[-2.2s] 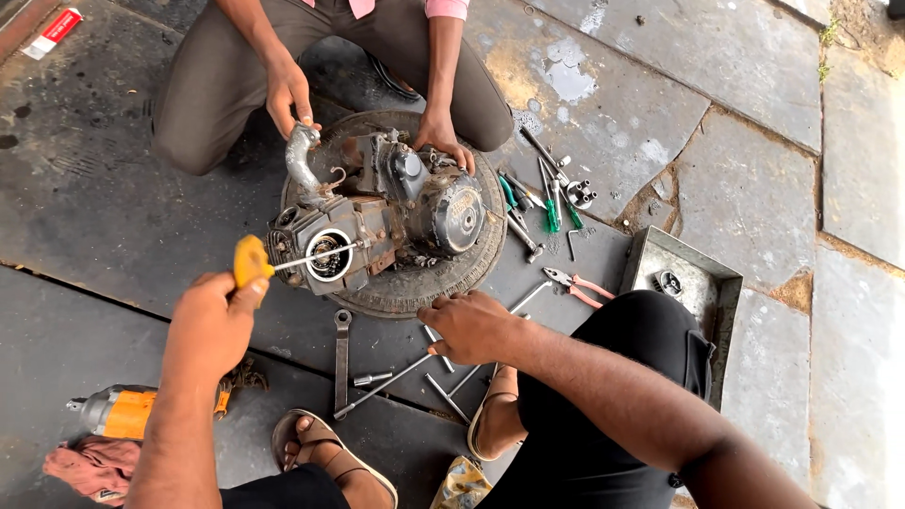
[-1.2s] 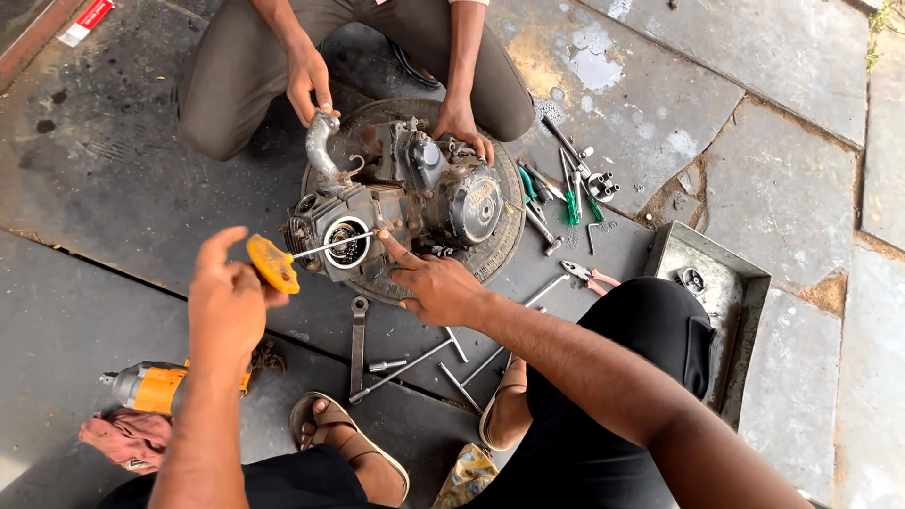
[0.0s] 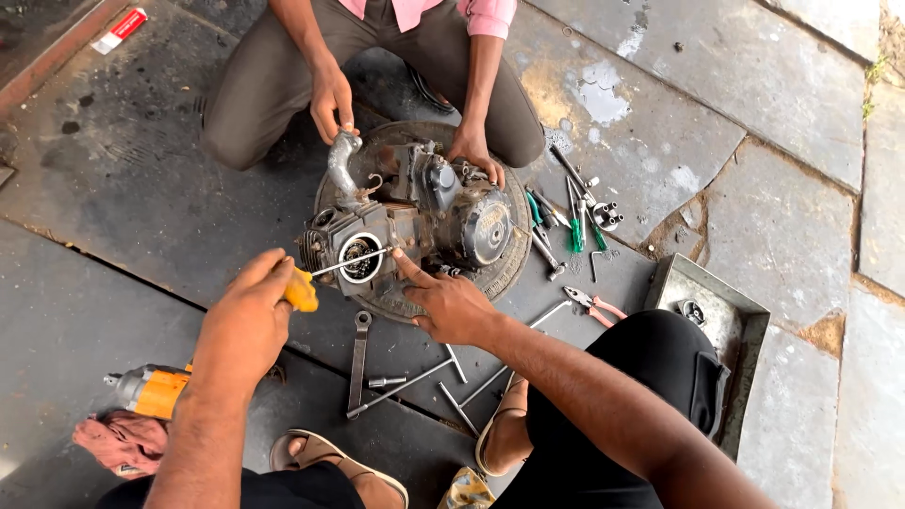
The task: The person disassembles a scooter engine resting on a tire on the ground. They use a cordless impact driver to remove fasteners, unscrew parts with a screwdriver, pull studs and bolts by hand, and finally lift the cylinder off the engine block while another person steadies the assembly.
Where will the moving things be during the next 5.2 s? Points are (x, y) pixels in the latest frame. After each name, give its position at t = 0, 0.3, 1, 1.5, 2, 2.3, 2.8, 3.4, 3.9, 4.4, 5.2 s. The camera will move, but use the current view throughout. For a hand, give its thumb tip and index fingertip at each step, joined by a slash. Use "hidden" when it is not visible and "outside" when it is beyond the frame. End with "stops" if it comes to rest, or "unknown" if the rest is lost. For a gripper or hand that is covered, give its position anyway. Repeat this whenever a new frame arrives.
left hand: (284, 301)/(292, 257) (286, 271)/(263, 242) (292, 264)/(253, 260) (306, 300)/(291, 260) (303, 318)/(287, 267) (286, 257)/(280, 266) (310, 292)/(282, 254) (265, 269)/(250, 256) (278, 263)/(257, 254) (327, 293)/(303, 253) (291, 246)/(306, 270)
right hand: (420, 324)/(409, 294) (422, 327)/(412, 298) (420, 329)/(408, 296) (421, 326)/(411, 294) (421, 326)/(409, 296) (422, 325)/(410, 296) (423, 326)/(410, 297) (420, 327)/(408, 297) (422, 329)/(412, 298) (426, 326)/(415, 298) (410, 302)/(409, 283)

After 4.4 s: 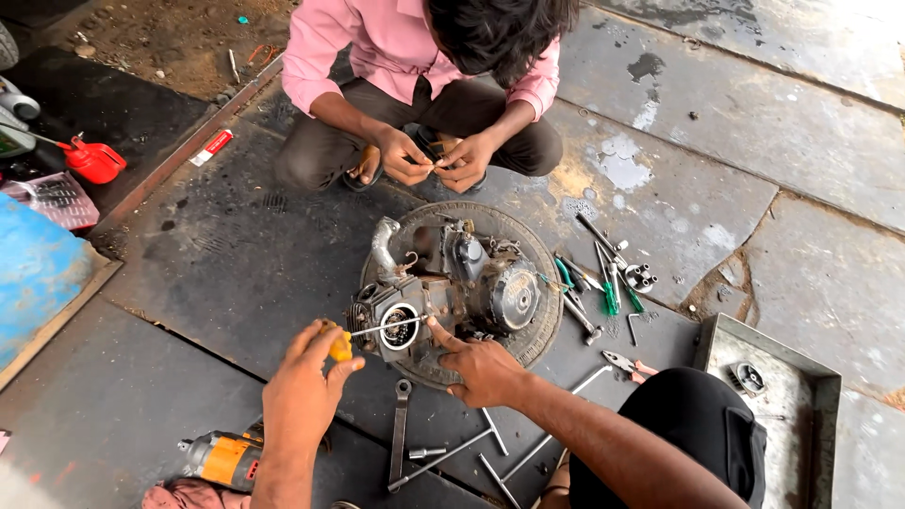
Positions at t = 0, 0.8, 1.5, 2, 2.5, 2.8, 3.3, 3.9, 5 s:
yellow T-handle hex key: (353, 335) (361, 347) (355, 339) (359, 350) (356, 354) (357, 349) (351, 346) (351, 353) (344, 418)
left hand: (360, 363)/(340, 327) (330, 321)/(343, 343) (319, 327)/(324, 352) (328, 332)/(351, 360) (372, 338)/(378, 332) (370, 333)/(378, 350) (374, 339)/(378, 327) (376, 339)/(385, 334) (374, 410)/(380, 427)
right hand: (457, 392)/(445, 364) (439, 368)/(438, 349) (437, 353)/(437, 336) (428, 328)/(432, 319) (427, 329)/(430, 323) (425, 333)/(430, 321) (424, 331)/(428, 319) (426, 333)/(430, 320) (465, 271)/(454, 267)

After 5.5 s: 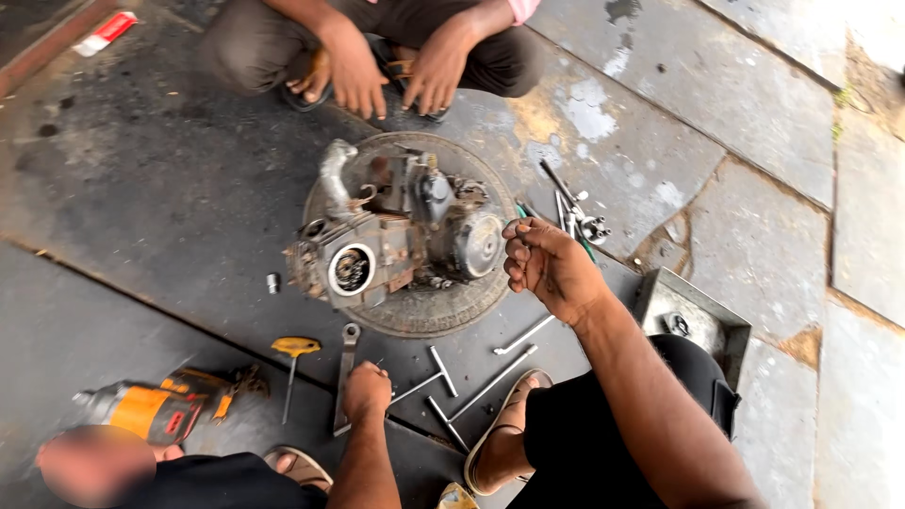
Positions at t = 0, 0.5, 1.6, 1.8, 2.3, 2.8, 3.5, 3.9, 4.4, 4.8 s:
silver double-ended ring spanner: (525, 335) (525, 335) (426, 381) (412, 357) (419, 334) (409, 329) (274, 287) (244, 327) (288, 303) (267, 296)
left hand: (379, 371)/(374, 373) (423, 381)/(414, 384) (406, 384)/(409, 389) (392, 366)/(386, 373) (354, 375)/(363, 378) (382, 368)/(376, 366) (266, 279)/(289, 323) (275, 286)/(280, 307) (286, 289)/(297, 313) (253, 281)/(292, 319)
right hand: (524, 232)/(512, 234) (528, 289)/(523, 289) (407, 406)/(413, 417) (443, 378)/(449, 370) (484, 267)/(468, 298) (423, 287)/(417, 311) (428, 242)/(450, 213) (446, 249)/(479, 199) stops

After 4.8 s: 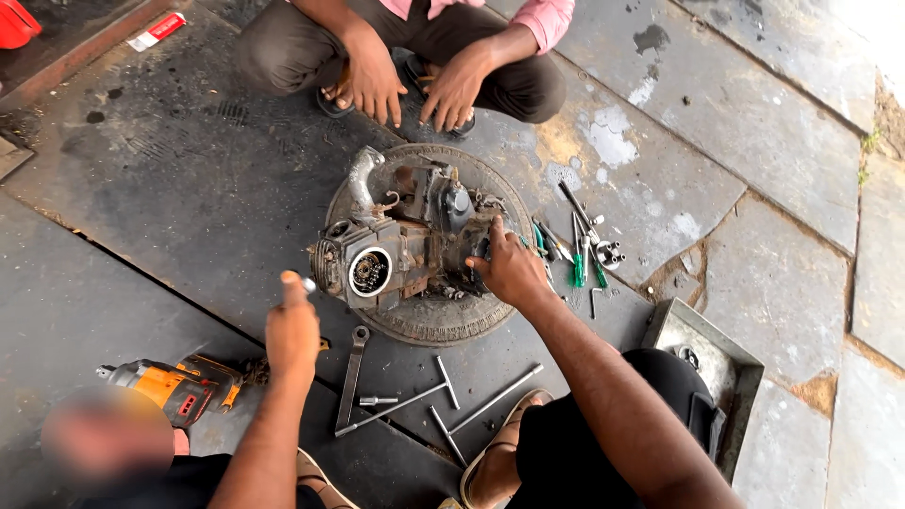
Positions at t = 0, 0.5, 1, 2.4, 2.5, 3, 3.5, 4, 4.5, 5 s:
silver double-ended ring spanner: (301, 290) (345, 372) (310, 295) (357, 381) stops
left hand: (287, 275)/(318, 314) (327, 282)/(335, 309) (304, 280)/(315, 306) (325, 281)/(328, 295) (321, 280)/(323, 292) (326, 287)/(324, 279) (328, 286)/(322, 274) (326, 283)/(323, 275) (327, 287)/(322, 274) (334, 288)/(330, 301)

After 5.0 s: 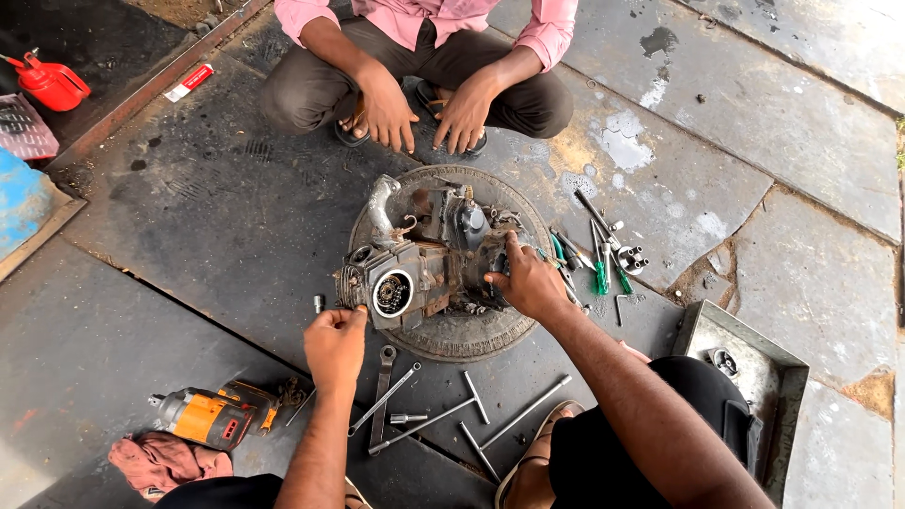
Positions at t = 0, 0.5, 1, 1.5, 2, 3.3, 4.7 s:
left hand: (358, 308)/(355, 320) (349, 308)/(347, 318) (336, 301)/(340, 305) (333, 301)/(344, 310) (334, 296)/(337, 291) (334, 298)/(345, 302) (338, 300)/(338, 302)

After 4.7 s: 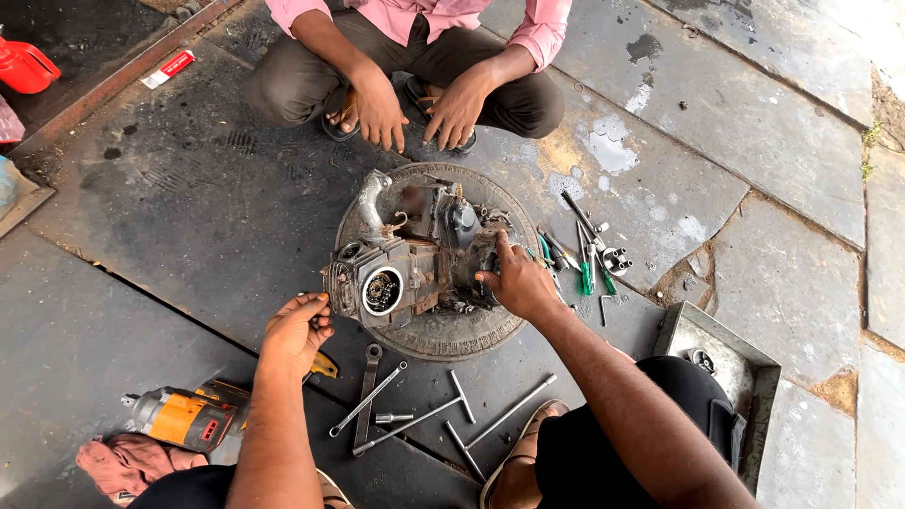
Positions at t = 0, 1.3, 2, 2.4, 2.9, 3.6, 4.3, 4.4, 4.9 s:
left hand: (321, 296)/(321, 298) (321, 260)/(325, 258) (316, 263)/(321, 255) (324, 266)/(320, 278) (317, 262)/(320, 281) (322, 261)/(321, 261) (312, 266)/(318, 262) (294, 266)/(305, 265) (327, 268)/(323, 280)

